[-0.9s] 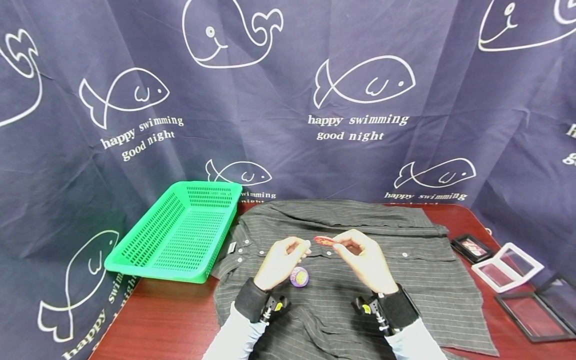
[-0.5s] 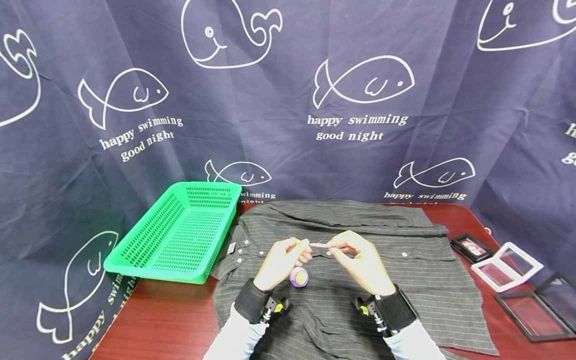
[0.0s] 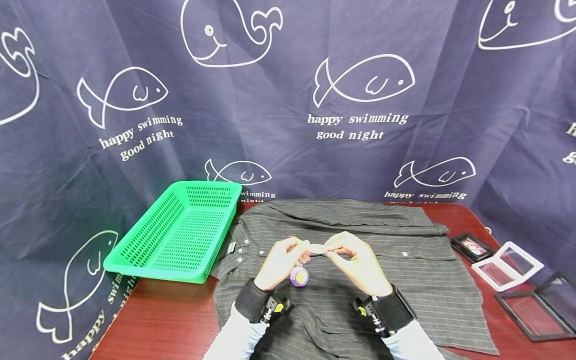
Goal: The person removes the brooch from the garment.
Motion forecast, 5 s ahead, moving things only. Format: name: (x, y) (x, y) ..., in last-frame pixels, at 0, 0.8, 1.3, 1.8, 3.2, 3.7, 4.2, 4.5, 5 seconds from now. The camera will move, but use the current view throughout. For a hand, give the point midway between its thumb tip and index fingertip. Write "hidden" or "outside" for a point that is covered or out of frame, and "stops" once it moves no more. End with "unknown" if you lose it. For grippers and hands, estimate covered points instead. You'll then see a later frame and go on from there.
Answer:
right hand: (331, 254) (329, 255) (335, 247) (329, 241) (321, 256) stops

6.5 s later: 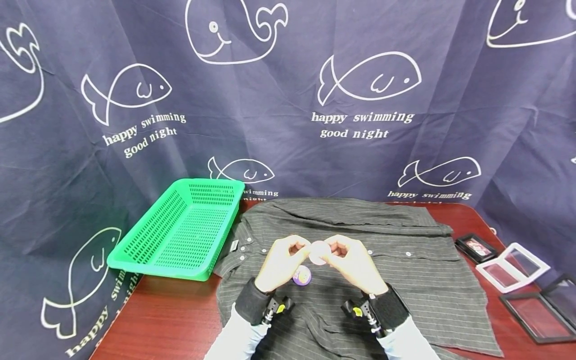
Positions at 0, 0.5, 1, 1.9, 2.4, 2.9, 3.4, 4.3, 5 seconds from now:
round red badge brooch: (319, 252) (318, 250) (314, 249) (312, 249) (313, 251) (314, 252) (321, 247) (383, 231) (434, 245)
left hand: (317, 250) (315, 249) (312, 247) (310, 246) (310, 248) (311, 248) (313, 245) (293, 246) (300, 271)
right hand: (326, 254) (332, 245) (335, 246) (328, 254) (328, 258) (329, 260) (338, 254) (398, 237) (449, 255)

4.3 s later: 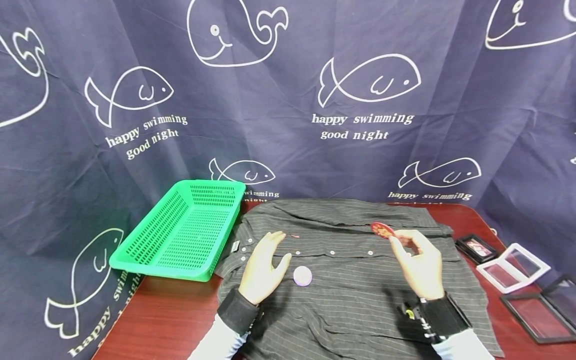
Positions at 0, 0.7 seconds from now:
round red badge brooch: (383, 231) (434, 246)
left hand: (294, 247) (300, 272)
right hand: (398, 238) (449, 256)

